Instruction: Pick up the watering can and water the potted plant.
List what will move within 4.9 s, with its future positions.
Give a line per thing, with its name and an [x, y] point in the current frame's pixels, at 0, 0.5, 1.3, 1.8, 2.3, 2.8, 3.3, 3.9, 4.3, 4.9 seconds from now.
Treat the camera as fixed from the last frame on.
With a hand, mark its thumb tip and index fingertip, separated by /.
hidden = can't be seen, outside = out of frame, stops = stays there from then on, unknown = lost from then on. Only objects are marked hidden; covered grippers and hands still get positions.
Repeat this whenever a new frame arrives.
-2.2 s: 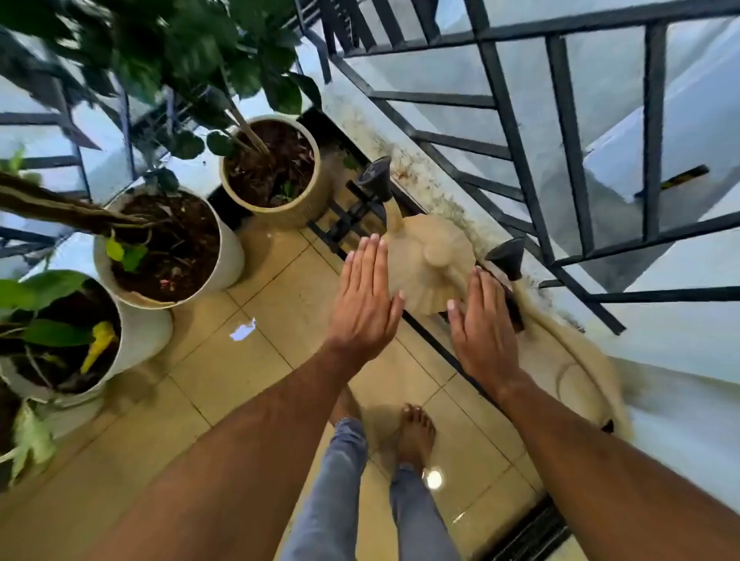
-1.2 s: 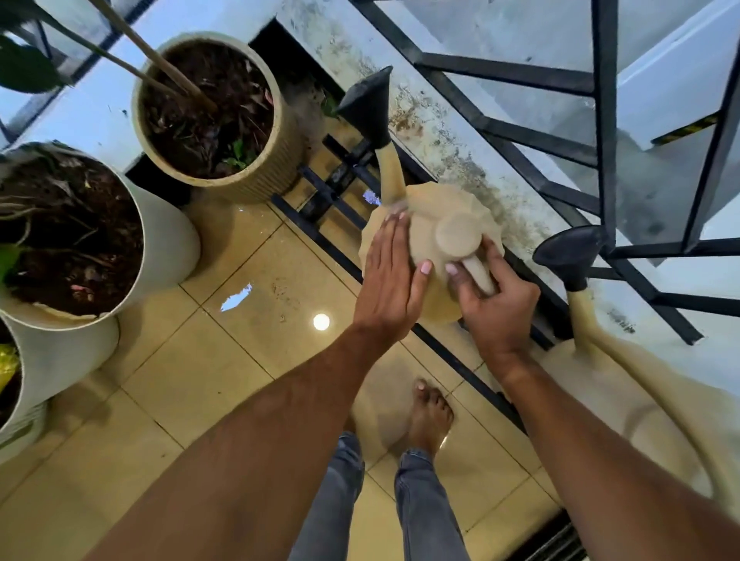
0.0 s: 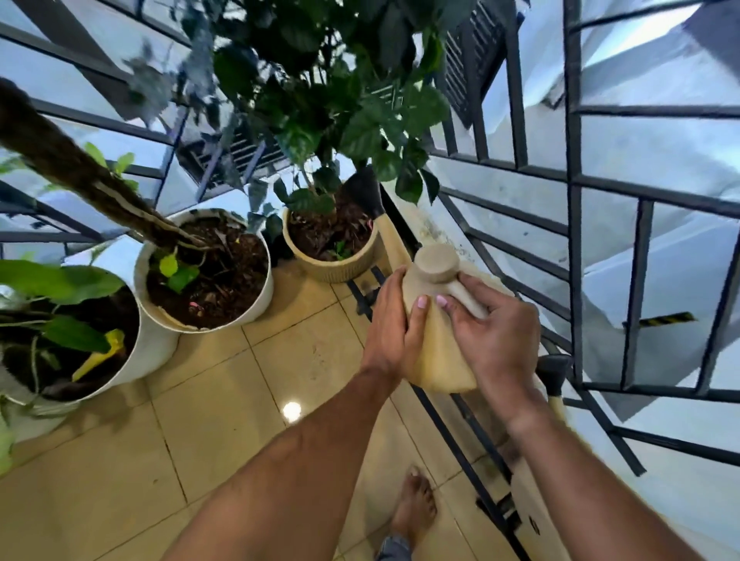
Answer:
beige watering can with black nozzle: [444, 319] [413, 290] [409, 271] [409, 278] [369, 281] [300, 290] [281, 284] [285, 286] [268, 294] [187, 308]
left hand: [422, 293]/[406, 266] [377, 250]/[376, 238] [354, 225]/[370, 230] [356, 237]/[379, 243] [321, 240]/[328, 237] [229, 245]/[253, 240] [189, 254]/[230, 246] [191, 262]/[234, 253] [177, 271]/[213, 263] [67, 292]/[92, 267]
right hand: [441, 295]/[464, 270] [386, 237]/[396, 218] [365, 209]/[374, 206] [363, 214]/[373, 208] [325, 224]/[332, 212] [232, 242]/[245, 215] [184, 242]/[197, 222] [186, 247]/[199, 230] [157, 238]/[212, 238] [110, 258]/[124, 297]

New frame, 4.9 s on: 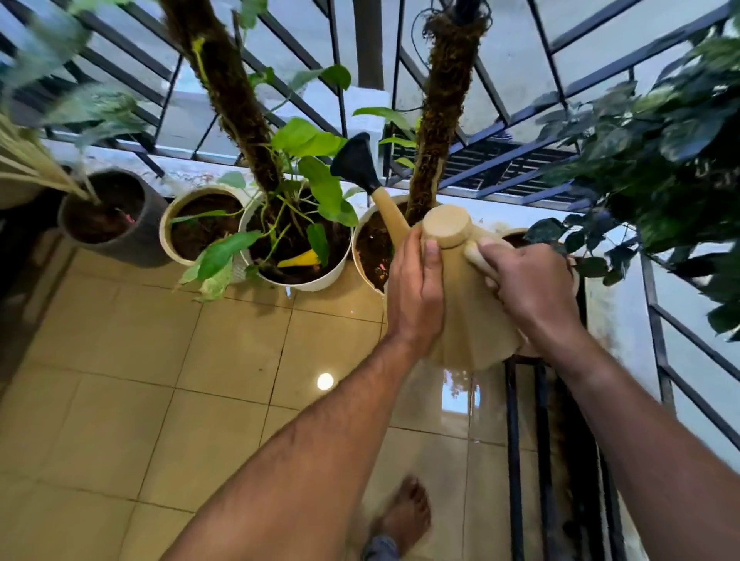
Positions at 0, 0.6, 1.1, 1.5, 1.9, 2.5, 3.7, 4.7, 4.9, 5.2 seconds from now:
beige watering can with black nozzle: [462, 291] [363, 284] [322, 265] [313, 258] [306, 258] [298, 274] [154, 236] [138, 206] [127, 197] [99, 185]
left hand: [431, 239]/[434, 225] [331, 232]/[339, 235] [280, 212]/[302, 216] [263, 205]/[294, 212] [254, 205]/[295, 216] [253, 219]/[280, 228] [114, 181]/[163, 197] [115, 155]/[156, 175] [103, 143]/[146, 167] [72, 133]/[116, 152]
right hand: [482, 236]/[470, 268] [370, 220]/[382, 265] [304, 189]/[337, 213] [286, 183]/[317, 198] [280, 180]/[304, 199] [281, 201]/[307, 231] [125, 162]/[150, 187] [125, 139]/[126, 158] [122, 132]/[122, 156] [94, 119]/[96, 147]

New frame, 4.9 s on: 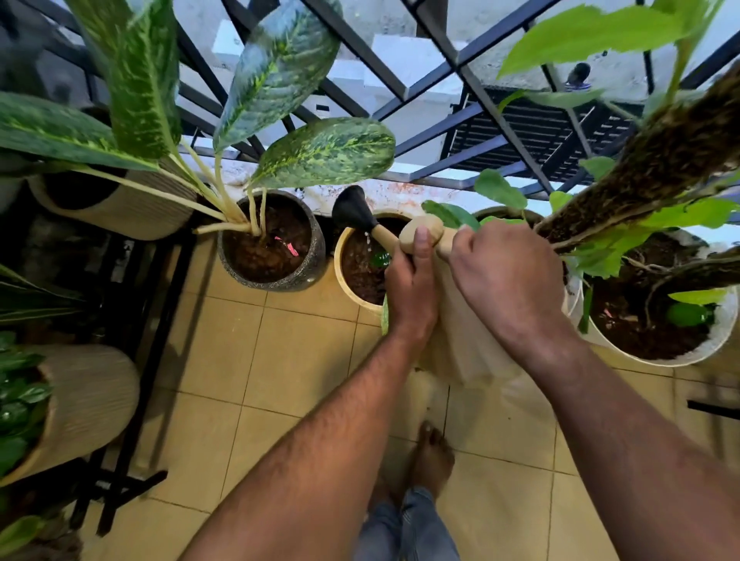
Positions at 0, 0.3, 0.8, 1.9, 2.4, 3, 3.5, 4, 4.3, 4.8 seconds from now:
beige watering can with black nozzle: [462, 305] [447, 300] [347, 284] [299, 266] [308, 307] [204, 364] [62, 530] outside outside outside
left hand: [421, 229]/[435, 242] [402, 225]/[413, 230] [276, 237]/[308, 238] [250, 231]/[281, 231] [254, 272]/[264, 263] [156, 357]/[151, 313] outside/[1, 483] outside outside outside
right hand: [472, 223]/[484, 262] [460, 215]/[480, 264] [309, 212]/[333, 235] [258, 204]/[293, 231] [304, 257]/[338, 296] [206, 325]/[253, 367] [32, 491]/[105, 509] outside outside outside

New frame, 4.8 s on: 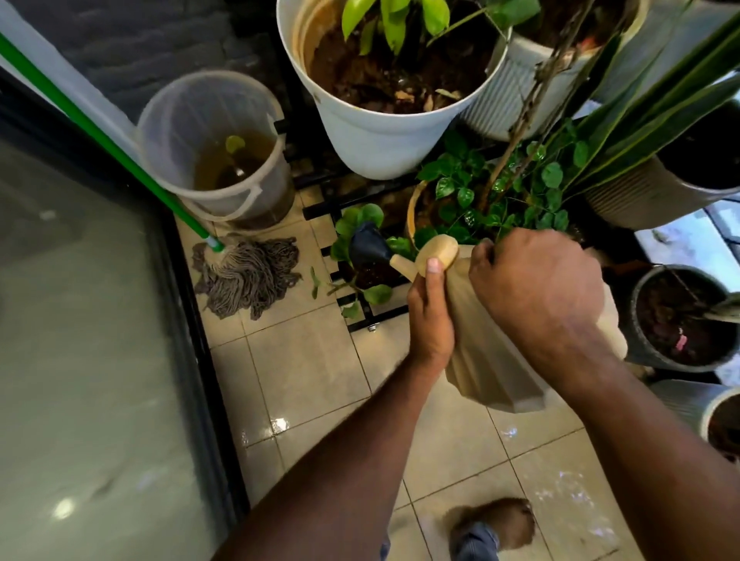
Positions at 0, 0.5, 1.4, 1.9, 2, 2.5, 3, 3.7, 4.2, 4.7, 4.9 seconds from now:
beige watering can with black nozzle: [490, 326] [512, 344] [723, 343] [719, 304] [718, 301] outside outside outside outside outside outside
left hand: [432, 260]/[454, 257] [476, 280]/[474, 272] [665, 266]/[652, 262] [623, 239]/[613, 231] [620, 235]/[614, 232] [661, 249]/[647, 239] outside outside outside/[718, 184] outside outside
right hand: [487, 231]/[512, 275] [548, 272]/[576, 324] outside outside outside outside outside outside outside outside outside

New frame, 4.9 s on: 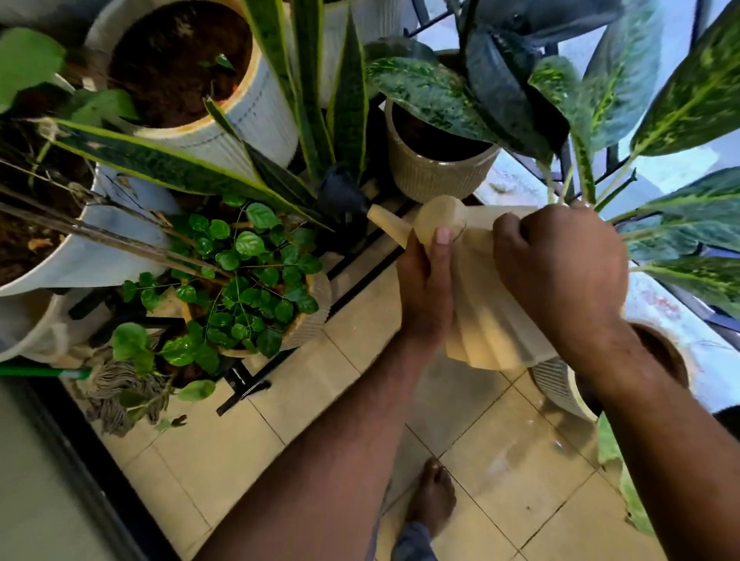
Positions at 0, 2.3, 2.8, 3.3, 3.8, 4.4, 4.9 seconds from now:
beige watering can with black nozzle: [488, 287] hidden [579, 213] [599, 106] outside outside outside

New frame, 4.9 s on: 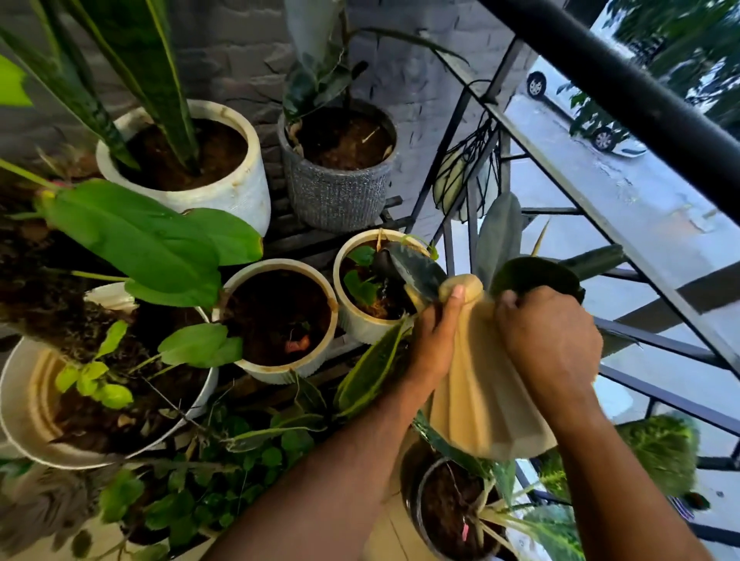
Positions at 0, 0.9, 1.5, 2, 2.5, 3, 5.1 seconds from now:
beige watering can with black nozzle: [483, 372] [478, 418] [390, 351] [370, 334] [385, 376] [384, 529] outside
left hand: [462, 289]/[469, 291] [437, 317]/[443, 312] [327, 279]/[353, 274] [315, 270]/[337, 273] [334, 277]/[358, 288] [333, 419]/[346, 366] outside
right hand: [513, 286]/[521, 323] [520, 309]/[535, 382] [370, 247]/[400, 283] [345, 233]/[377, 265] [418, 265]/[440, 331] [448, 380]/[473, 480] outside

